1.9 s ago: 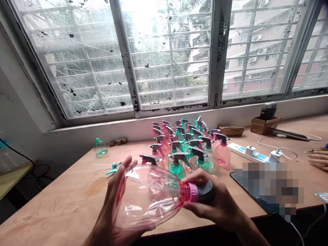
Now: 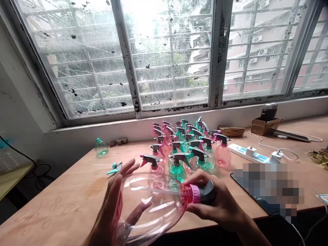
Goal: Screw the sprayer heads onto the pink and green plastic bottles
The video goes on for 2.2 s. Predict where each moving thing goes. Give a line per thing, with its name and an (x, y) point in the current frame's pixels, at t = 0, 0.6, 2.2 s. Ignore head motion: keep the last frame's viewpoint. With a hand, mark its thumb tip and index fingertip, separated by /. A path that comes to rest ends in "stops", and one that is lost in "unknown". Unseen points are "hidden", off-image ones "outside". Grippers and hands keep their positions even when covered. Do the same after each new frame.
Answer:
clear pink plastic bottle: (151, 207) (149, 206) (150, 200)
left hand: (145, 200)/(123, 174) (149, 213)/(123, 181) (152, 210)/(122, 174)

